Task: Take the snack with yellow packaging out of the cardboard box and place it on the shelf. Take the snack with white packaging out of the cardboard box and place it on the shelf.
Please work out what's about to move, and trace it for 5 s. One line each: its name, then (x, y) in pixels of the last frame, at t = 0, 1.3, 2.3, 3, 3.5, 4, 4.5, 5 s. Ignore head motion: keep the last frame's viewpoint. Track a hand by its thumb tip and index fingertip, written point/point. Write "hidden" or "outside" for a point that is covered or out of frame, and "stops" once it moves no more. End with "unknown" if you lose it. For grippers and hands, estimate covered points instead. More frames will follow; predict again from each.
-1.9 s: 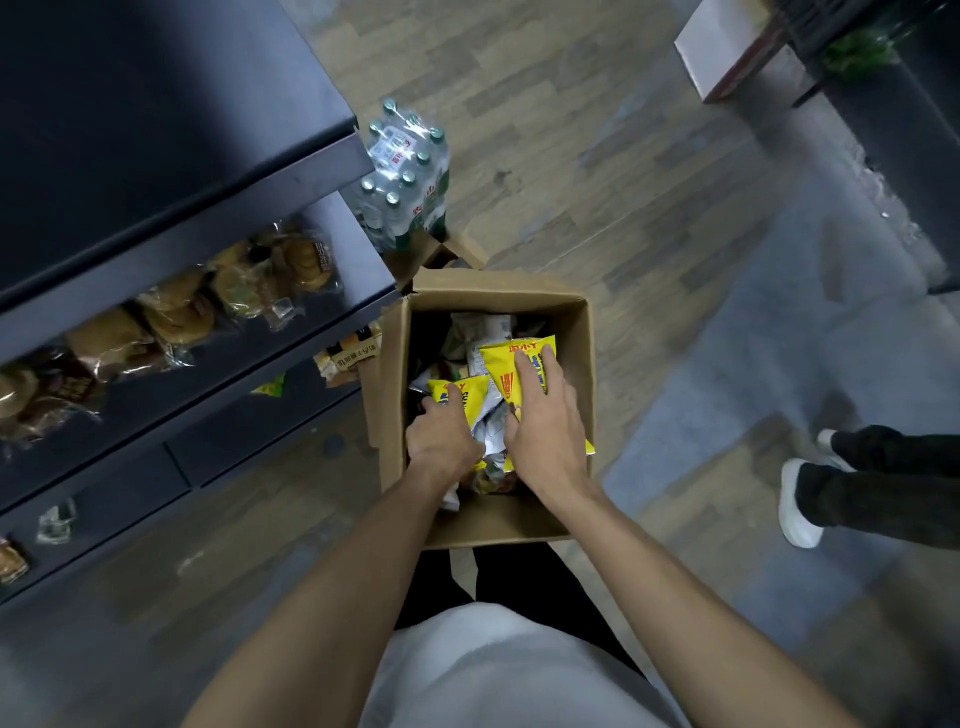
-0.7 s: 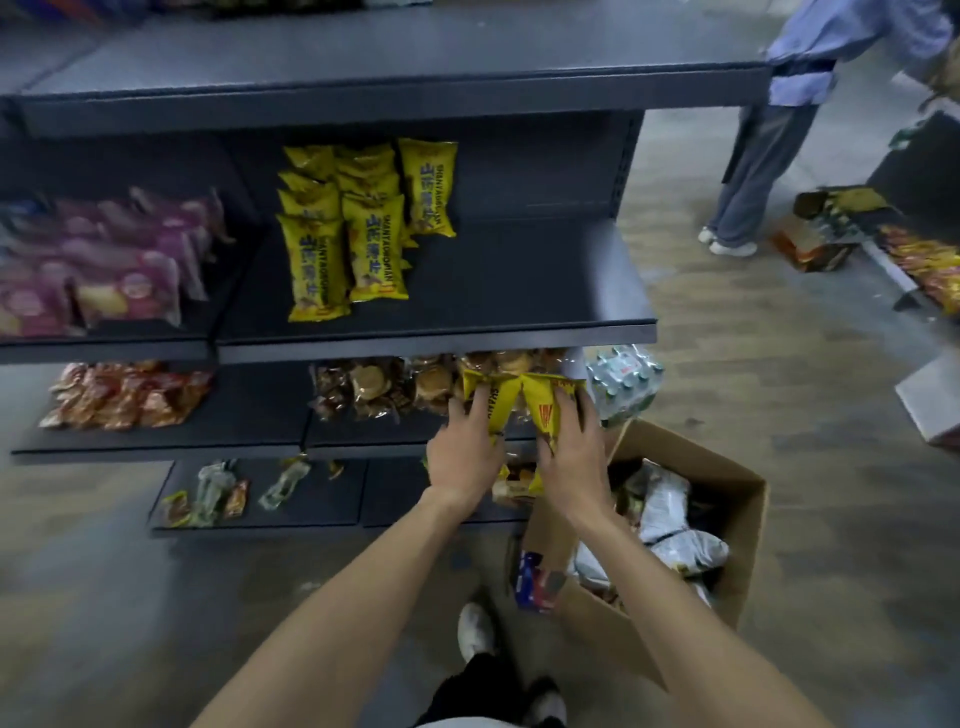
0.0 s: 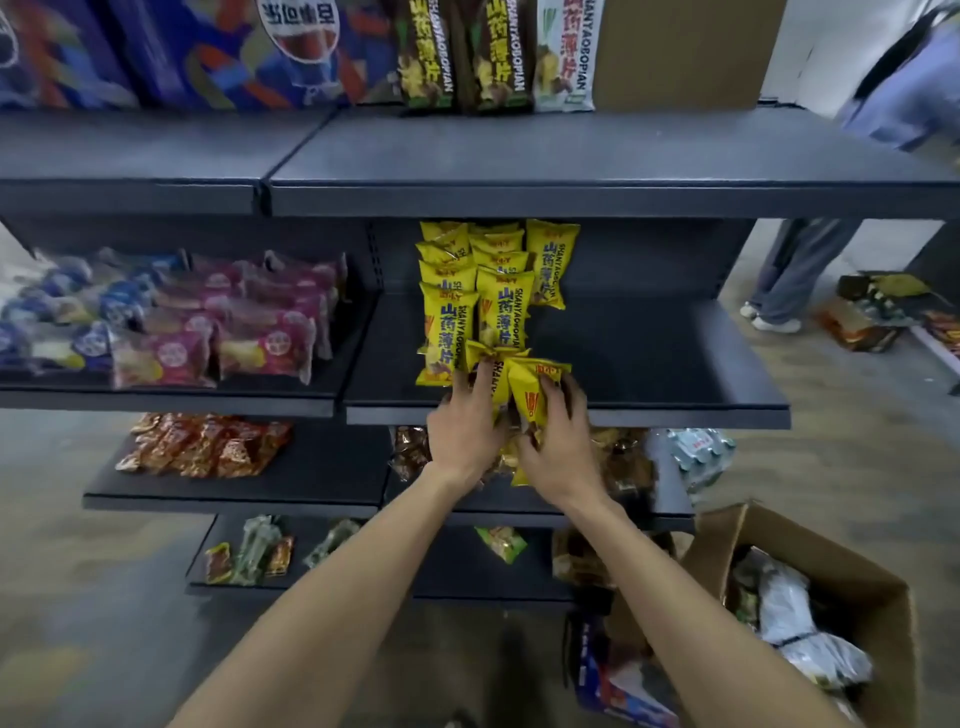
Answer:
yellow snack bag: (489, 383) (510, 329) (510, 327) (512, 342) (512, 342) (512, 342) (512, 342) hidden
yellow snack bag: (535, 399) (559, 272) (561, 288) (561, 288) (561, 288) (561, 288) (561, 288) hidden
left hand: (508, 414)/(482, 362) (535, 357)/(510, 297) (536, 352)/(513, 296) (553, 463)/(553, 418) (629, 562)/(638, 534) (782, 657)/(777, 626) outside/(799, 726) (746, 691)/(738, 651)
right hand: (520, 427)/(540, 373) (564, 292)/(564, 250) (554, 337)/(572, 299) (577, 440)/(582, 395) (804, 660)/(829, 626) outside/(896, 702) outside/(857, 708) (846, 704)/(873, 696)

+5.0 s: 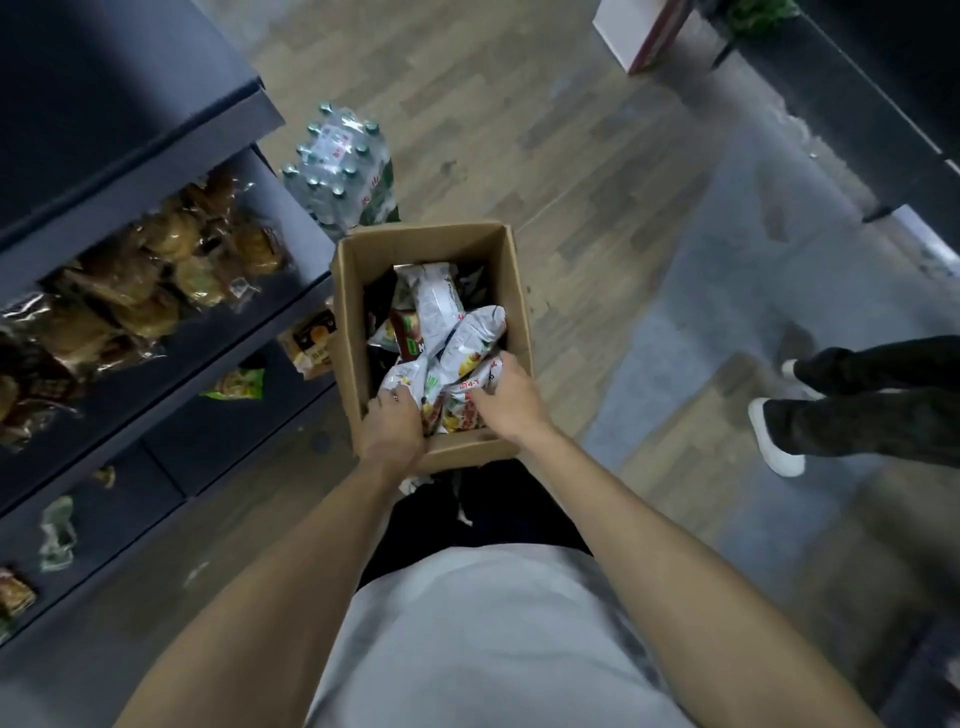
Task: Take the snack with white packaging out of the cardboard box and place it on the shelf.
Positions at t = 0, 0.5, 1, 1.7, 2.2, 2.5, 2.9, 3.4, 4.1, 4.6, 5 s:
white snack bag: (405, 384) (404, 380) (409, 367) (434, 324) (422, 323) (410, 335) (422, 335) (410, 324) (364, 319) (294, 306) outside
white snack bag: (471, 342) (466, 335) (418, 315) (475, 294) (472, 296) (479, 308) (466, 315) (460, 302) (442, 283) (403, 248) outside
left hand: (410, 429)/(399, 395) (407, 411)/(402, 384) (395, 362)/(398, 340) (434, 286)/(417, 262) (454, 337)/(423, 308) (433, 330)/(399, 311) (443, 346)/(412, 317) (424, 347)/(393, 306) (382, 361)/(344, 302) (325, 361)/(244, 284) outside
right hand: (474, 387)/(497, 355) (464, 352)/(490, 310) (422, 345)/(410, 288) (460, 318)/(478, 263) (460, 318)/(469, 266) (465, 330)/(476, 281) (456, 339)/(462, 287) (444, 336)/(458, 276) (424, 327)/(441, 254) (385, 320)/(393, 216) outside

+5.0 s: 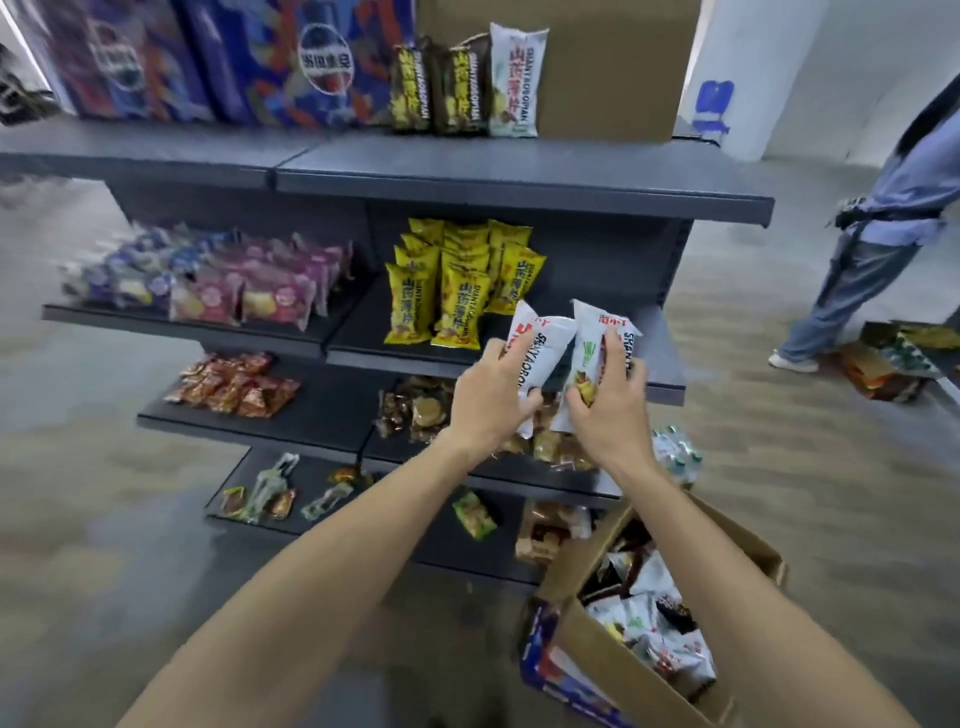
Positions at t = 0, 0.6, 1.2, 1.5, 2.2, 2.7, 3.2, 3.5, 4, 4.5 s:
white snack bag: (533, 357) (440, 182) (505, 88) (524, 82) (525, 98) (525, 112) (520, 110) (520, 111) (520, 108) (515, 104)
white snack bag: (598, 357) (481, 178) (538, 71) (560, 72) (565, 81) (564, 90) stops
left hand: (537, 390)/(531, 328) (404, 215)/(397, 148) (477, 102)/(466, 32) (510, 89)/(504, 31) (529, 100)/(516, 44) (535, 110)/(510, 45) (527, 102)/(509, 53) (526, 107)/(511, 56) (530, 103)/(516, 58) (522, 116)/(524, 79)
right hand: (571, 385)/(610, 327) (442, 212)/(483, 140) (501, 101)/(538, 27) (532, 94)/(560, 42) (540, 95)/(571, 42) (540, 111)/(571, 47) (542, 95)/(579, 38) (546, 97)/(578, 46) (546, 97)/(576, 51) (551, 137)/(572, 107)

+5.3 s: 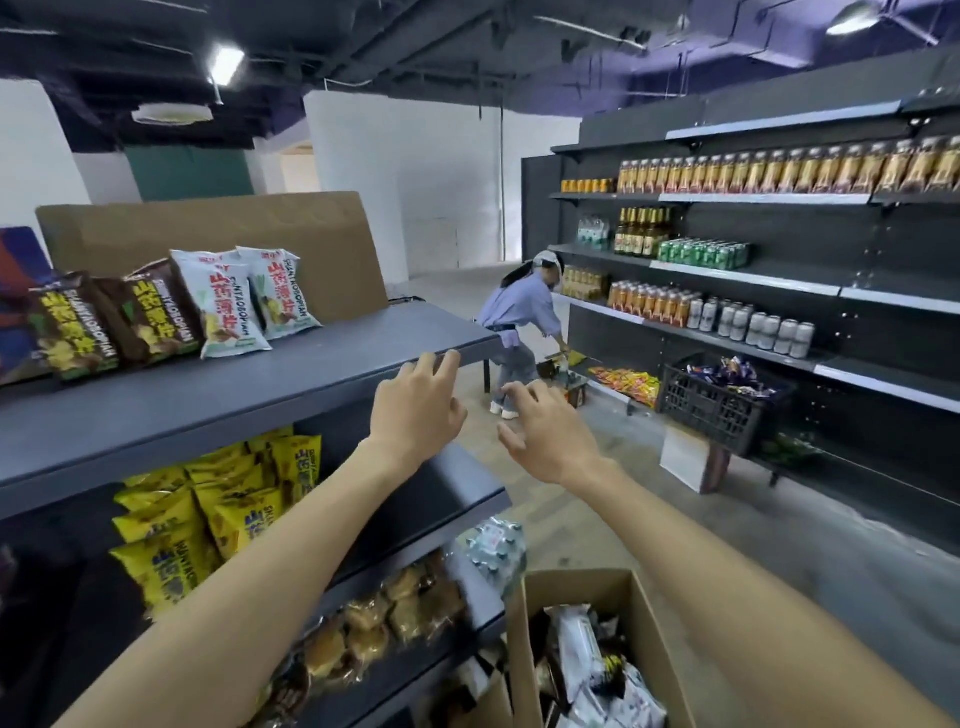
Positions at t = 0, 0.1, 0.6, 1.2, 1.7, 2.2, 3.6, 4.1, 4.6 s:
white snack bag: (588, 710) (588, 710) (588, 710) (588, 710) (588, 710) (588, 710) (576, 719) (597, 681) (590, 615)
white snack bag: (636, 702) (636, 702) (636, 702) (636, 702) (636, 702) (629, 696) (607, 630) (587, 615) (624, 546)
left hand: (449, 400)/(444, 368) (484, 407)/(479, 375) (608, 533)/(596, 505) (578, 620)/(568, 587) (587, 678)/(577, 638) outside/(583, 697) outside/(568, 721) (605, 693)/(576, 663) (591, 633)/(573, 593)
right hand: (500, 421)/(506, 393) (534, 431)/(538, 399) (653, 533)/(643, 499) (639, 631)/(633, 602) (624, 705)/(629, 685) outside/(618, 712) (613, 657)/(601, 612) (583, 650)/(579, 604) (617, 570)/(621, 531)

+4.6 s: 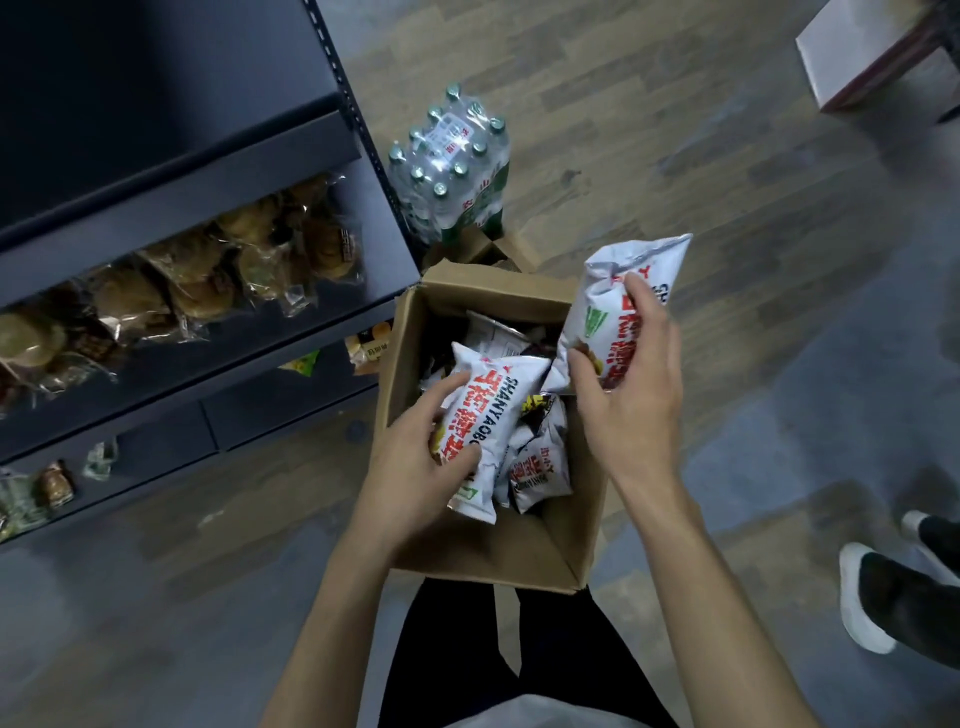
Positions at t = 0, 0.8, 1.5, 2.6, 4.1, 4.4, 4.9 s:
white snack bag: (483, 425) (475, 363) (466, 374) (140, 546) hidden hidden hidden
white snack bag: (618, 312) (535, 364) (535, 373) (490, 434) hidden hidden hidden
left hand: (477, 447)/(471, 372) (477, 389)/(467, 330) (476, 385)/(464, 327) (196, 602)/outside unknown
right hand: (580, 351)/(631, 278) (515, 393)/(547, 337) (511, 394)/(534, 343) (423, 612)/(420, 515) unknown

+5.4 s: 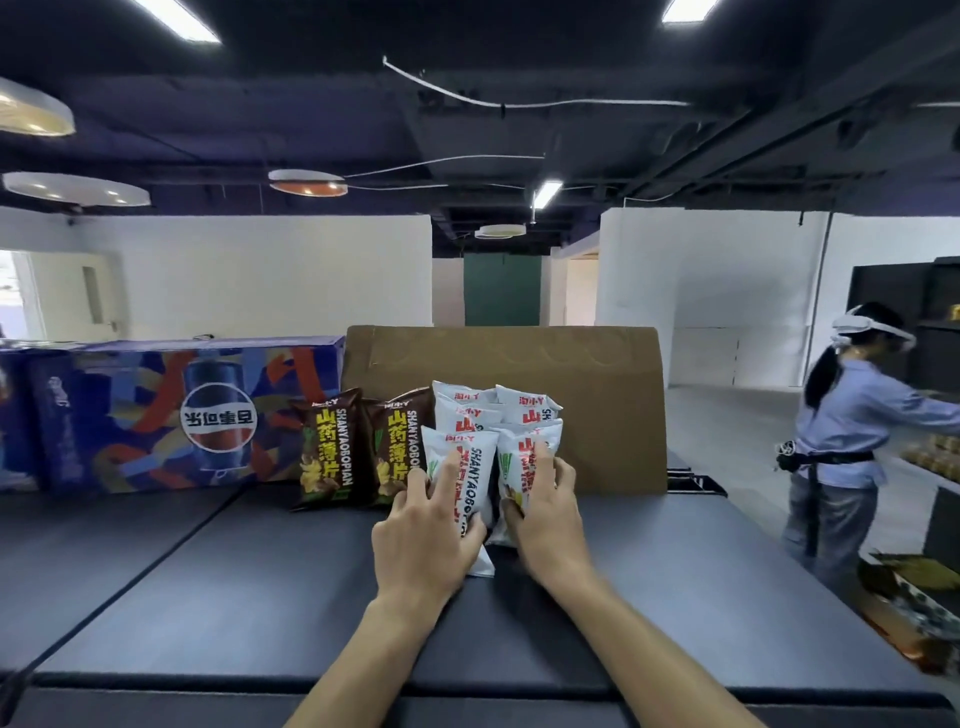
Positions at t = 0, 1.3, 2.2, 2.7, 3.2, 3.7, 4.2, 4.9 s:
left hand: (479, 512)/(454, 450) (471, 555)/(463, 486) (452, 571)/(454, 500) outside/(728, 727) unknown
right hand: (510, 501)/(535, 438) (490, 514)/(545, 447) outside outside unknown

